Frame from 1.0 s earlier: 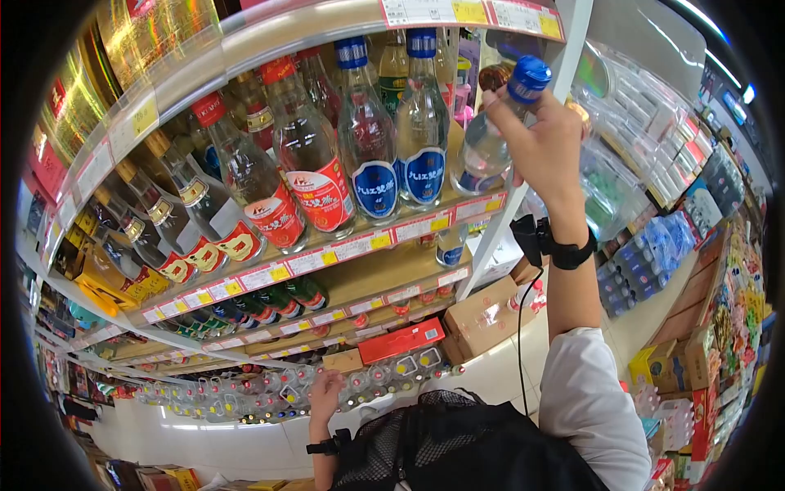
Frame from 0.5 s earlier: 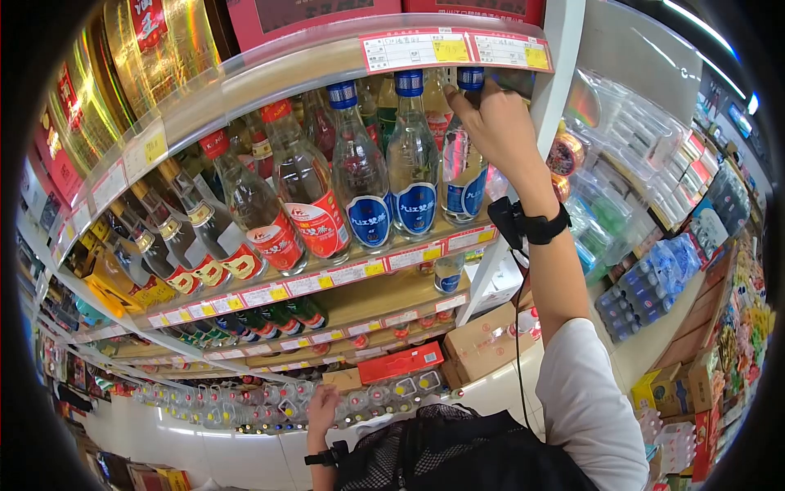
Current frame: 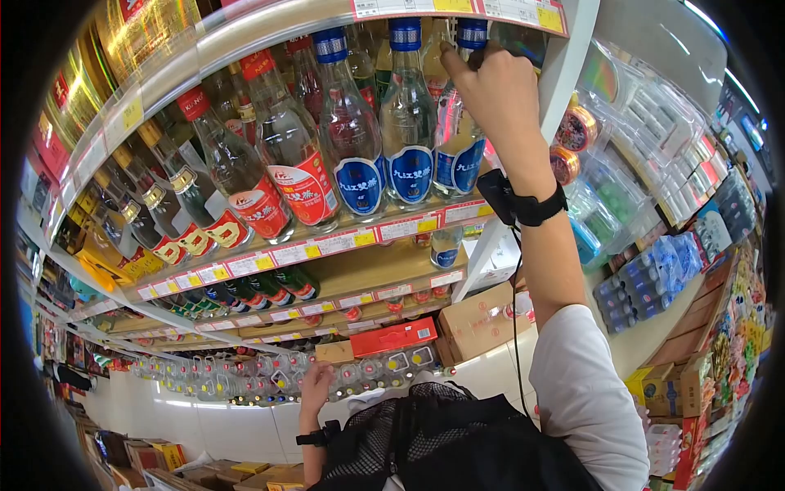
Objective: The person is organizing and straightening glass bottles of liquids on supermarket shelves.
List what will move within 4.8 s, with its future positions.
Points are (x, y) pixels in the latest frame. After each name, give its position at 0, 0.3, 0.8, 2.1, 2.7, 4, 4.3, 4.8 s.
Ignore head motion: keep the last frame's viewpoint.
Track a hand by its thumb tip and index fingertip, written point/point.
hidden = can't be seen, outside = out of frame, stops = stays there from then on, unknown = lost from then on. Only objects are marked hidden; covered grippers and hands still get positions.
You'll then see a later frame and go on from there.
green glass bottle with red label: (299, 282) (299, 282) (299, 282) (299, 282) (299, 282) (299, 282) (299, 282) (327, 271)
left hand: (329, 368)/(329, 362) (330, 369)/(330, 364) (333, 372)/(333, 366) (331, 235)/(348, 256) (346, 328)/(348, 329) (283, 333)/(282, 324) (280, 278)/(268, 264) (320, 249)/(314, 246)
right hand: (447, 59)/(475, 55) (450, 49)/(484, 67) (446, 66)/(480, 83) (461, 207)/(470, 218) (451, 246)/(462, 236) (446, 208)/(452, 205) (449, 205)/(454, 205) (440, 210)/(444, 202)

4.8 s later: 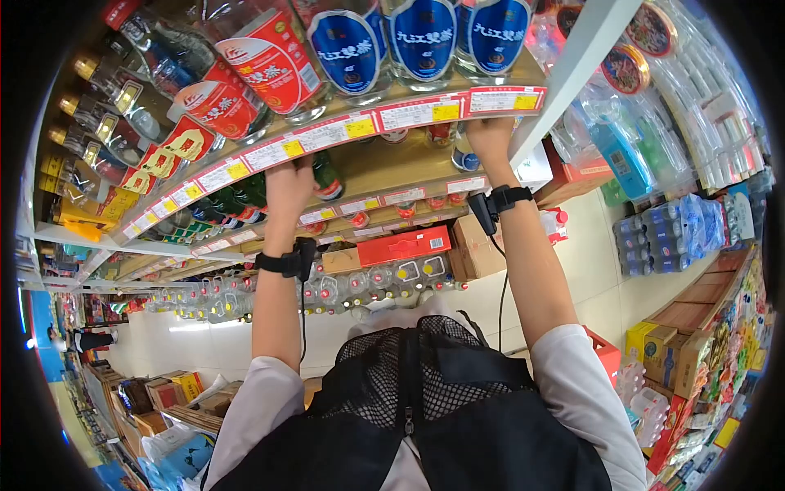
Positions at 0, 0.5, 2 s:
green glass bottle with red label: (324, 174) (434, 151) (434, 148)
left hand: (311, 148)/(305, 145) (444, 114)/(426, 100) (237, 179)/(233, 178)

